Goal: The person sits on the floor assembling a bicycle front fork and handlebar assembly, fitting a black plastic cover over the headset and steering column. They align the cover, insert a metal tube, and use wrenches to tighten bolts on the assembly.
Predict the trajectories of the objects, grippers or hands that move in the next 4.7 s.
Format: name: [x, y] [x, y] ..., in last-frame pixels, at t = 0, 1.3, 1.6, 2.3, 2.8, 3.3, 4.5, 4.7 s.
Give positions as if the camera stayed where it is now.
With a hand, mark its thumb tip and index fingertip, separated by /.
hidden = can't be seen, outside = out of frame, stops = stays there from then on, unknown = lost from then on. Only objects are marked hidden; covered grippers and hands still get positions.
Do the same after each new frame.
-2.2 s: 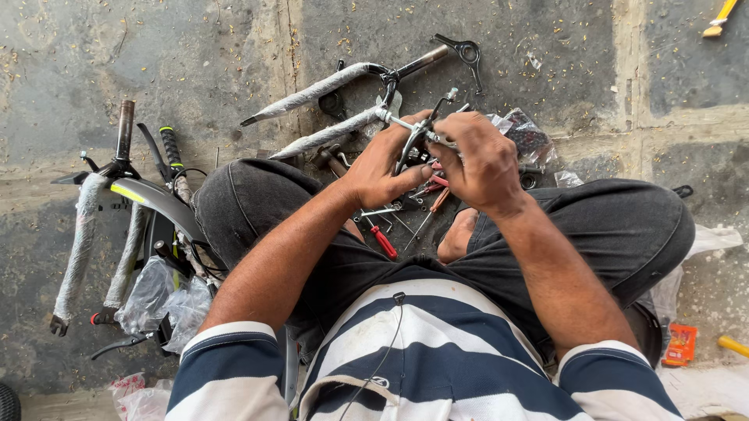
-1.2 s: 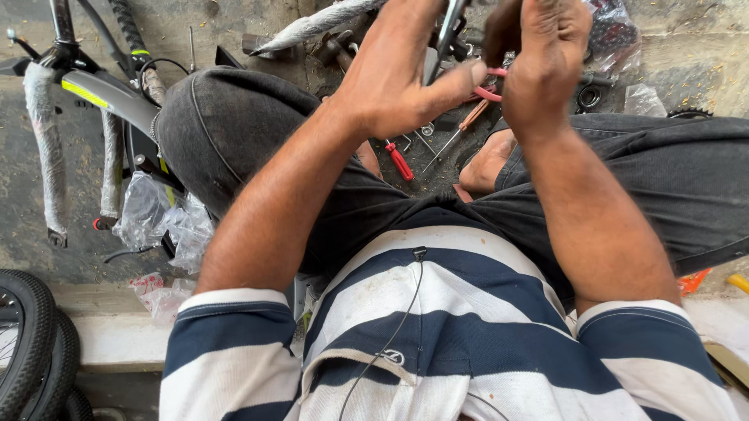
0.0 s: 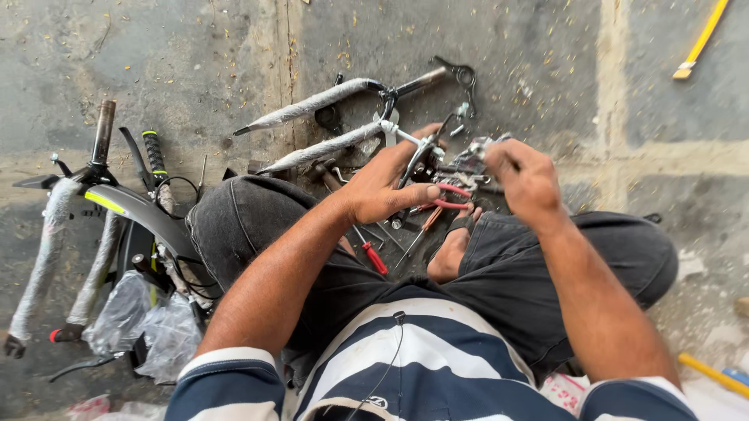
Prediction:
black caliper brake with bolt: [424, 150] [432, 187] [427, 195] [398, 176] [397, 143] [450, 157] [398, 138] [405, 152]
silver ring spanner: [474, 150] [544, 126] [533, 152] [548, 163] [475, 198] [516, 189] [409, 243] [409, 243]
left hand: [435, 197]/[441, 124] [433, 233]/[450, 166] [433, 241]/[456, 185] [394, 214]/[412, 164] [391, 186]/[413, 140] [372, 185]/[374, 136] [402, 153]/[375, 95] [406, 143]/[376, 96]
right hand: [483, 154]/[480, 151] [460, 196]/[464, 185] [451, 210]/[462, 191] [450, 227]/[465, 204] [433, 194]/[412, 188] [480, 163]/[478, 136] [386, 212]/[392, 189] [427, 176]/[415, 163]

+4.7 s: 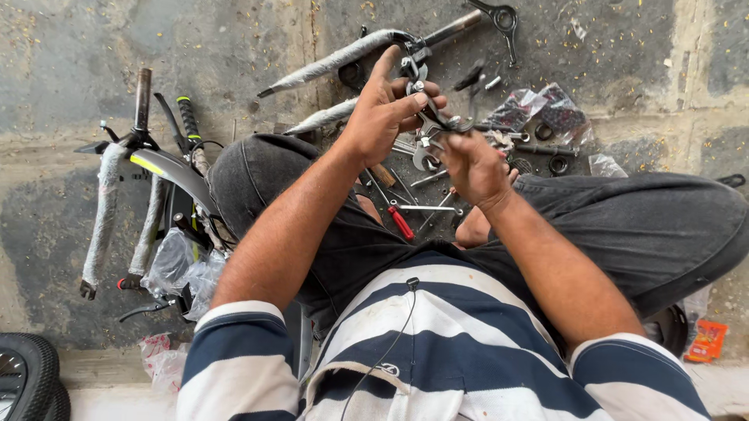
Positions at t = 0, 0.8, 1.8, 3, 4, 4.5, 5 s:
black caliper brake with bolt: [425, 105] [424, 93] [421, 85] [411, 81] [349, 103] [346, 103] [339, 111]
left hand: [423, 94]/[393, 43] [438, 112]/[419, 125] [433, 111]/[407, 120] [425, 84]/[418, 100] [367, 121]/[361, 119] [362, 123]/[353, 122] [353, 128]/[344, 127]
right hand: [448, 130]/[437, 117] [460, 117]/[442, 144] [451, 120]/[436, 132] [486, 113]/[479, 110] [549, 198]/[563, 207] [524, 218]/[541, 223] [540, 131]/[572, 110]

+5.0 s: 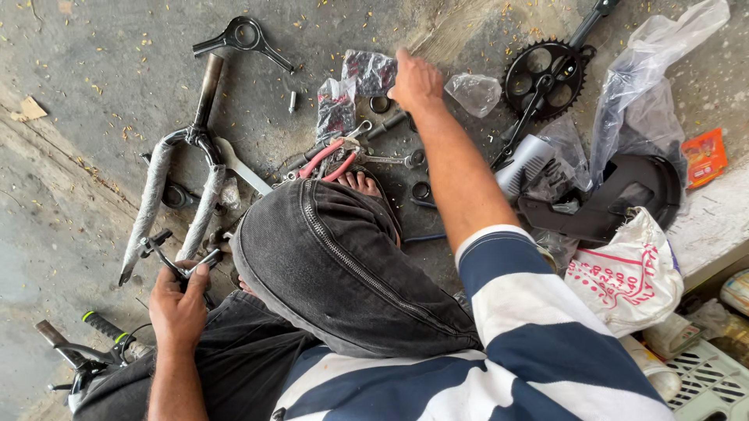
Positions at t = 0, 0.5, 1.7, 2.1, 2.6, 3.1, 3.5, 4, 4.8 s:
black caliper brake with bolt: [176, 264] [178, 258] [217, 234] [212, 220] [158, 234] [210, 202] [293, 200] [290, 178] [293, 200]
black plastic mudguard with orange stripe: hidden hidden hidden hidden hidden outside outside outside [228, 418]
dark patterned plastic packet: [374, 72] [437, 48] [410, 65] stops
left hand: [201, 266]/[197, 266] [209, 262]/[203, 264] [246, 250]/[231, 245] [238, 231]/[227, 229] [187, 242]/[190, 231] [227, 228]/[260, 188] [108, 415]/[97, 406] [183, 404]/[170, 420] [283, 354]/[256, 361]
right hand: [385, 92]/[398, 45] [455, 33]/[468, 31] [352, 116]/[350, 106] [362, 112]/[364, 96] [362, 40]/[351, 29] [262, 217]/[276, 209] [299, 192]/[299, 187] [308, 179]/[309, 175] [300, 196]/[302, 191]

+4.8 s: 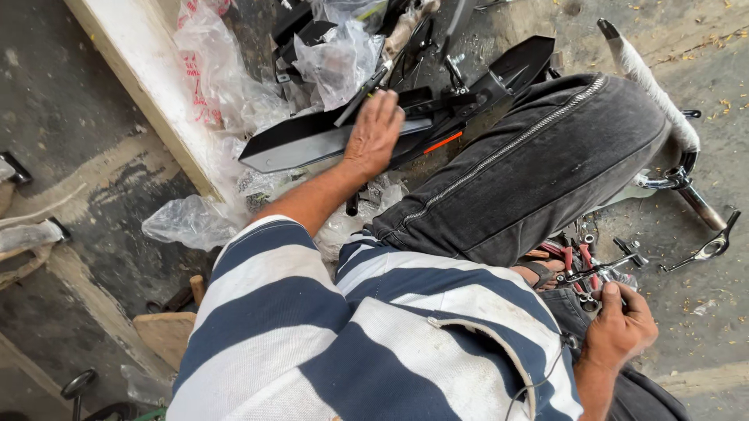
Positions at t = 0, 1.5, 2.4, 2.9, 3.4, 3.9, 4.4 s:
black caliper brake with bolt: [600, 268] outside outside outside outside [704, 213] [710, 194]
black plastic mudguard with orange stripe: [404, 117] outside outside outside outside outside outside
left hand: [390, 135]/[399, 108] [653, 347]/[677, 342] [736, 199]/[697, 191] [743, 194]/outside [717, 229]/outside [654, 235]/[708, 208] [687, 204]/[742, 181]
right hand: [611, 287]/[609, 285] [694, 334]/[728, 302] [651, 321]/[712, 298] [636, 385]/[740, 398] [699, 415]/outside [661, 365]/outside [662, 363]/outside

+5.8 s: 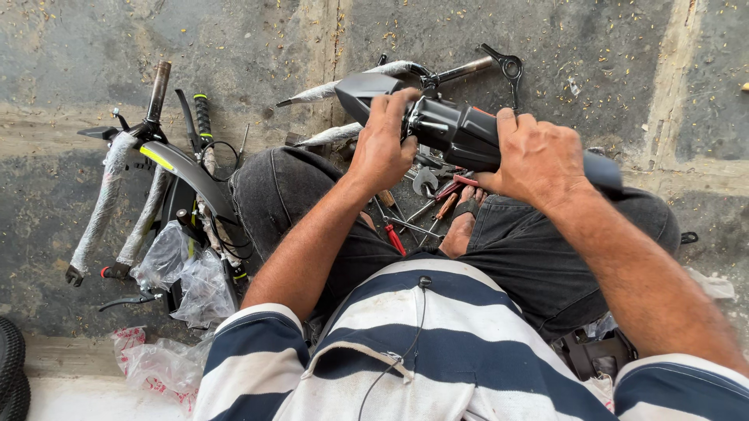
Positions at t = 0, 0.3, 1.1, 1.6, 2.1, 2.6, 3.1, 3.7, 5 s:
black caliper brake with bolt: [411, 117] [415, 127] [420, 113] [406, 123] [409, 131] [419, 136] [420, 134] [423, 129] [413, 133]
black plastic mudguard with orange stripe: [470, 132] [464, 139] [454, 128] [459, 135] [468, 154] [474, 145] [463, 147] [444, 144] [448, 141]
left hand: [408, 142]/[413, 95] [406, 142]/[420, 119] [416, 137]/[415, 129] [400, 134]/[401, 121] [413, 151]/[413, 118] [419, 154]/[426, 125] [417, 152]/[427, 121] [414, 145]/[429, 128] [410, 148]/[424, 113]
right hand: [466, 181]/[512, 120] [495, 117]/[495, 103] [443, 147]/[442, 133] [425, 145]/[415, 130] [420, 159]/[415, 147] [432, 142]/[433, 134] [425, 149]/[429, 134] [451, 145]/[452, 137] [440, 133]/[450, 109]

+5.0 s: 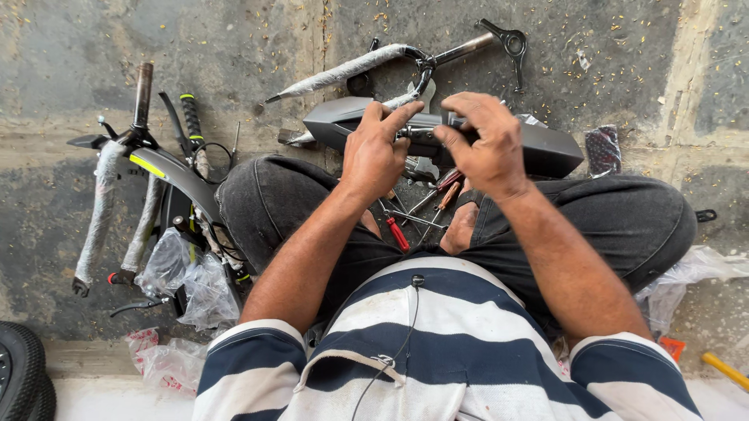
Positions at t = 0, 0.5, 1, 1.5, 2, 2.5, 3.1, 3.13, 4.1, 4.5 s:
black caliper brake with bolt: [407, 129] [332, 86] [275, 57] [253, 42] [304, 72] hidden hidden hidden hidden hidden
black plastic mudguard with orange stripe: [445, 137] [409, 67] [340, 45] [306, 42] [331, 93] [387, 82] [382, 74] [381, 73] [388, 67] [385, 66]
bicycle fork with wrapped legs: [415, 68] [415, 68] [419, 83] [454, 59] [520, 98] [443, 108] [422, 91] stops
left hand: [405, 145]/[418, 107] [339, 100]/[330, 78] [289, 80]/[281, 63] [267, 66]/[259, 50] [317, 94]/[315, 82] [425, 82]/[431, 79] [435, 74]/[434, 72] [435, 74]/[434, 72] [439, 76]/[438, 72] [434, 73]/[432, 70]
right hand: [435, 130]/[445, 103] outside [457, 42]/[456, 49] [542, 10]/[520, 24] [601, 37]/[600, 42] [471, 61]/[485, 51] [479, 45]/[497, 35] [479, 45]/[495, 36] [487, 45]/[503, 36] [482, 47]/[501, 37]

